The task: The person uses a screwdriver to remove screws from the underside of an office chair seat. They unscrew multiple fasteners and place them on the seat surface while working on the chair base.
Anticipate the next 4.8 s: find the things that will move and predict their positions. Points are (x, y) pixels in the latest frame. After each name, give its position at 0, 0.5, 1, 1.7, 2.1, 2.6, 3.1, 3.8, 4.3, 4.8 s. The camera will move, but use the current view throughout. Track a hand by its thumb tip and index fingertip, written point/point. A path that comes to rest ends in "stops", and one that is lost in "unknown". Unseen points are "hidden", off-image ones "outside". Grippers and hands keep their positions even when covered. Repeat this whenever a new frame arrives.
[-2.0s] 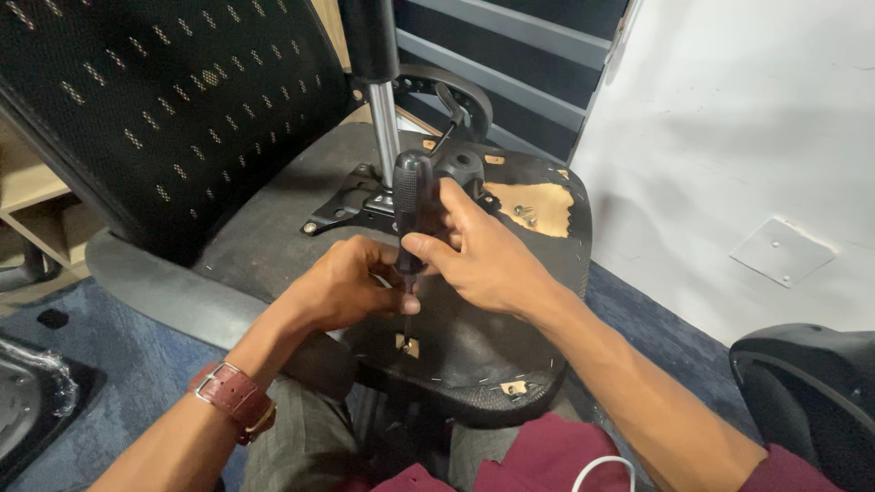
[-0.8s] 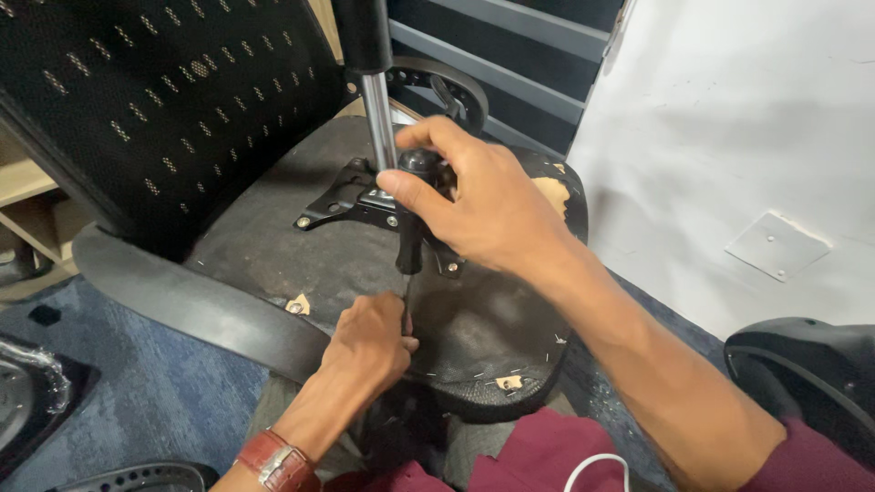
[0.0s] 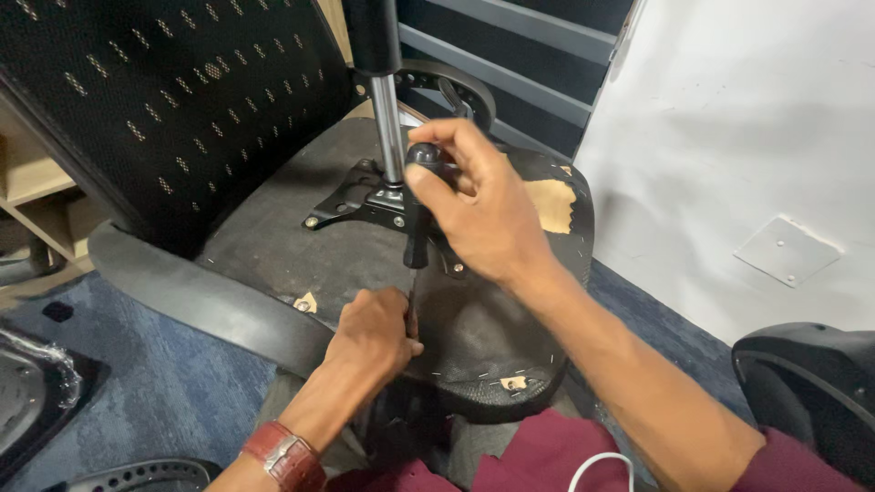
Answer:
left hand: (420, 349)/(403, 334) (419, 349)/(407, 320) (425, 352)/(394, 319) (422, 353)/(402, 323) (426, 343)/(399, 323) (408, 329)/(410, 322) (423, 315)/(430, 291) (425, 308)/(441, 285) (427, 308)/(421, 288) (433, 320)/(413, 302)
right hand: (403, 173)/(407, 138) (391, 205)/(417, 146) (401, 197)/(431, 131) (400, 201)/(422, 129) (404, 203)/(424, 134) (392, 204)/(430, 148) (408, 192)/(411, 136) (412, 212)/(419, 151) (399, 223)/(414, 111) (389, 227)/(404, 114)

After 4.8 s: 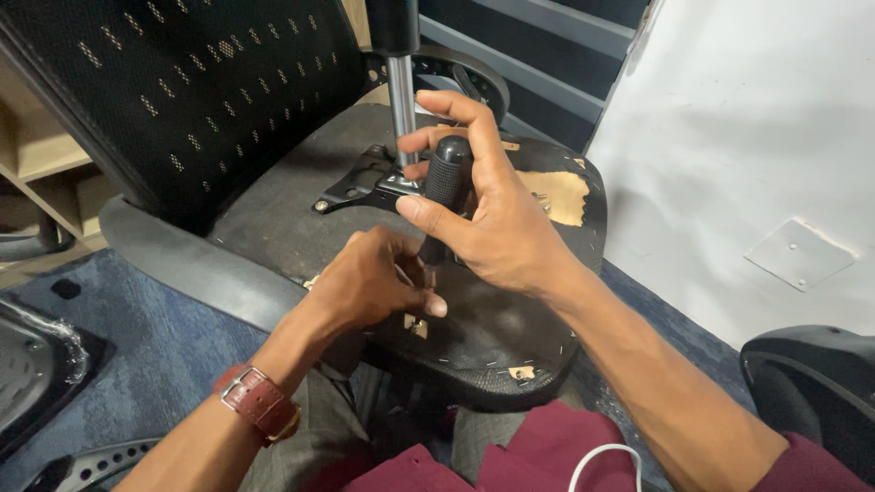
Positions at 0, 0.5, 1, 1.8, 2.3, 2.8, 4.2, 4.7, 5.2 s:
long silver screw: (416, 323) (416, 323) (416, 323) (416, 323) (416, 323) (416, 323) (416, 323) (434, 303) (450, 285)
left hand: (439, 308)/(420, 289) (431, 292)/(443, 278) (435, 302)/(421, 280) (439, 291)/(453, 262) (439, 300)/(430, 277) (441, 299)/(413, 277) (434, 286)/(444, 256) (414, 338)/(417, 319) (423, 327)/(426, 311)
right hand: (401, 211)/(421, 97) (418, 204)/(441, 91) (420, 201)/(449, 82) (424, 203)/(443, 83) (424, 198)/(444, 93) (416, 198)/(444, 87) (402, 238)/(416, 206) (395, 247)/(419, 223) (419, 240)/(428, 156)

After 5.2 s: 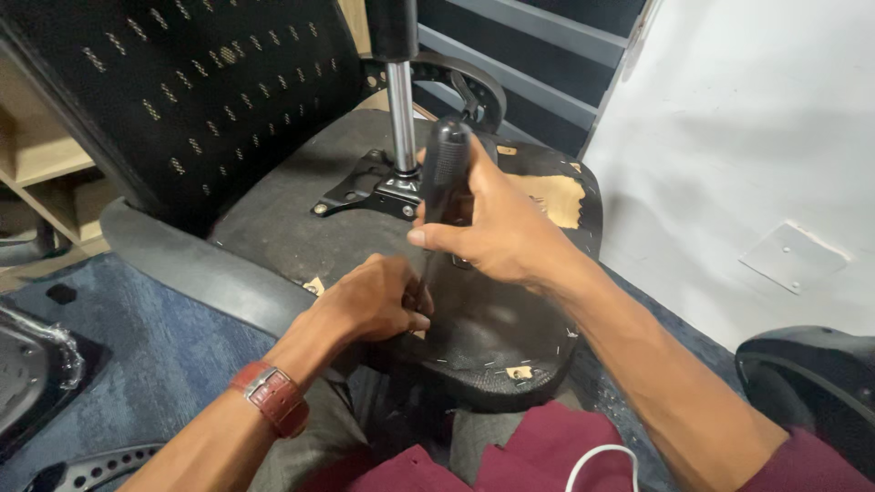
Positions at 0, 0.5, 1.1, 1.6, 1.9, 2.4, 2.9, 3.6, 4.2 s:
black-handled screwdriver: (437, 208) (474, 168) (537, 189) (549, 187) (546, 186) (535, 195) (412, 216) (372, 229) (337, 231)
long silver screw: (447, 285) (461, 268) (493, 280) (491, 281) (490, 282) (509, 271) stops
left hand: (421, 326)/(424, 311) (461, 285)/(455, 272) (491, 295)/(486, 272) (467, 279)/(470, 258) (476, 286)/(484, 258) (470, 283)/(472, 263) (330, 280)/(339, 262) (291, 342)/(301, 311) (301, 334)/(318, 316)
right hand: (414, 238)/(422, 157) (458, 210)/(467, 120) (516, 216)/(541, 137) (532, 212)/(558, 140) (526, 211)/(554, 138) (513, 220)/(545, 147) (391, 235)/(411, 168) (352, 243)/(372, 167) (312, 250)/(321, 188)

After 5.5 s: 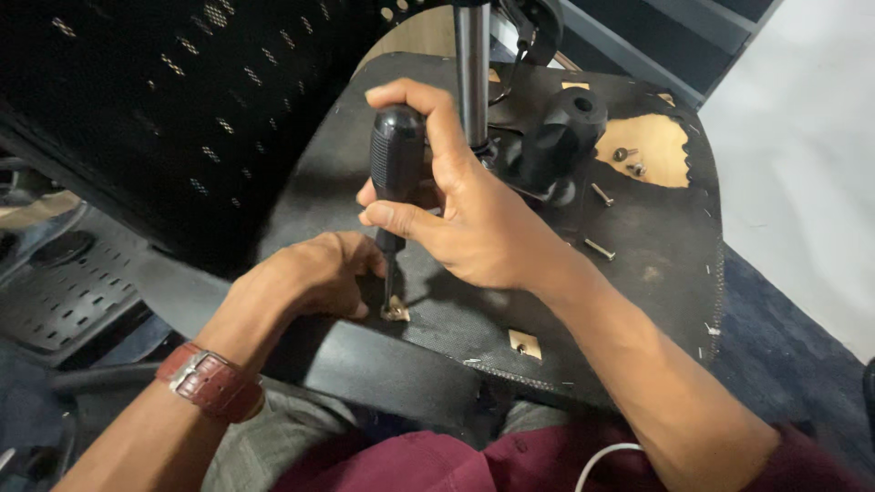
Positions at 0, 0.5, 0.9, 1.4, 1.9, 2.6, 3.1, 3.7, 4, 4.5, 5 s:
black-handled screwdriver: (394, 198) (393, 197) (392, 195) (394, 211) (376, 229) (380, 209) (383, 207) (391, 208) (393, 210) (408, 205) (390, 196)
left hand: (359, 318)/(377, 272) (371, 330)/(382, 299) (367, 329)/(395, 313) (374, 328)/(397, 309) (378, 319)/(398, 301) (387, 321)/(392, 303) (388, 320)/(391, 303) (391, 320)/(394, 306) (389, 318)/(391, 301) (390, 307)/(368, 303) (412, 295)/(414, 256)
right hand: (367, 220)/(373, 102) (365, 219)/(371, 97) (364, 219)/(374, 97) (371, 234)/(366, 120) (382, 258)/(341, 164) (365, 243)/(355, 131) (363, 241)/(359, 136) (368, 241)/(364, 139) (369, 245)/(358, 136) (380, 234)/(370, 128) (376, 233)/(361, 122)

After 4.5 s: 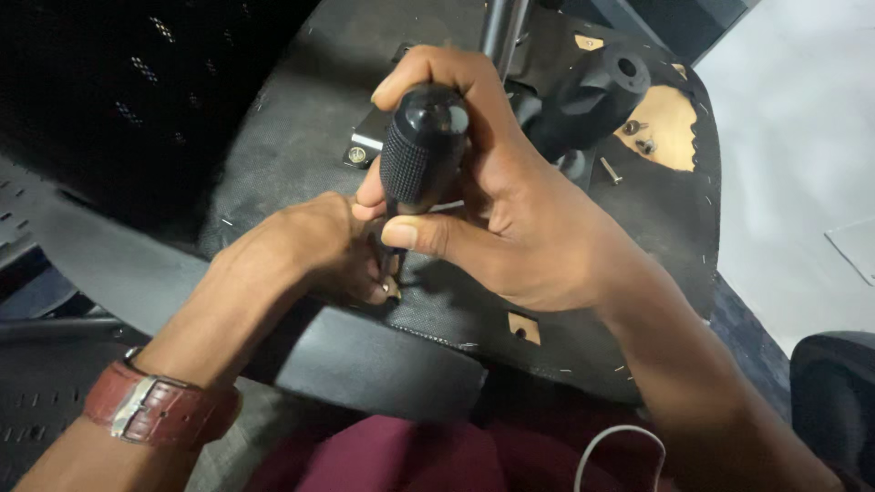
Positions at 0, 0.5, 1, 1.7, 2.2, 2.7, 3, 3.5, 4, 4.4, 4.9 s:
black-handled screwdriver: (413, 184) (396, 175) (393, 189) (365, 217) (385, 215) (392, 199) (390, 194) (383, 188) (378, 189) (369, 194) (378, 206)
left hand: (377, 298)/(350, 291) (412, 294)/(411, 243) (400, 285)/(386, 264) (365, 278)/(378, 219) (369, 253)/(390, 222) (377, 218)/(387, 211) (385, 226)/(406, 205) (379, 231)/(399, 212) (381, 233)/(416, 190) (380, 266)/(399, 195) (366, 249)/(391, 211)
right hand: (390, 232)/(386, 85) (386, 232)/(376, 76) (389, 180)/(406, 89) (364, 192)/(338, 118) (406, 175)/(358, 111) (379, 166)/(386, 90) (400, 157)/(386, 79) (358, 159)/(374, 89) (388, 152)/(351, 82) (383, 159)/(359, 95) (376, 192)/(342, 92)

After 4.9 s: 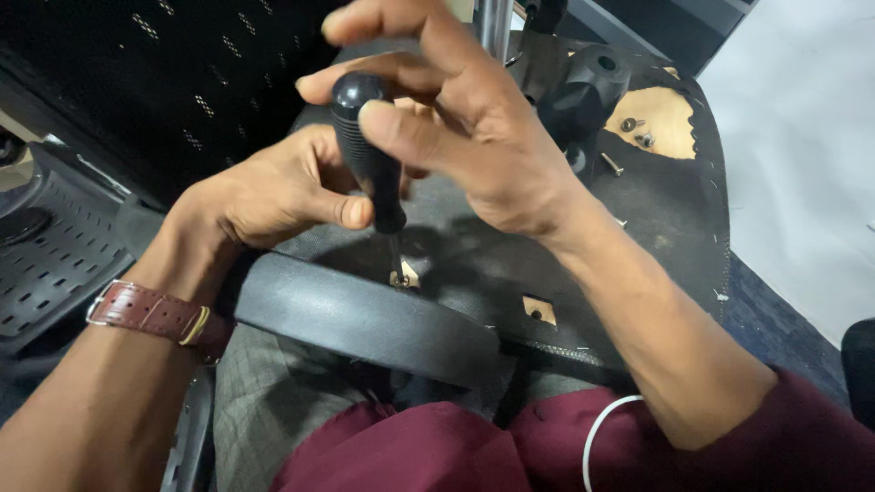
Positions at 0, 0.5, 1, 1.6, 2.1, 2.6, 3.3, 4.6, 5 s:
black-handled screwdriver: (377, 172) (384, 174) (381, 175) (367, 167) (367, 167) (387, 142) (385, 149) (380, 130) (372, 124)
left hand: (373, 221)/(397, 191) (392, 239)/(396, 217) (394, 247)/(421, 206) (389, 229)/(403, 203) (390, 254)/(411, 128) (394, 220)/(401, 188) (410, 222)/(360, 215) (403, 171)/(340, 213) (395, 175)/(347, 181)
right hand: (359, 134)/(337, 67) (367, 125)/(343, 66) (354, 142)/(359, 86) (334, 150)/(339, 82) (336, 152)/(364, 97) (355, 121)/(384, 48) (358, 97)/(371, 66) (357, 72)/outside (367, 77)/(356, 4)

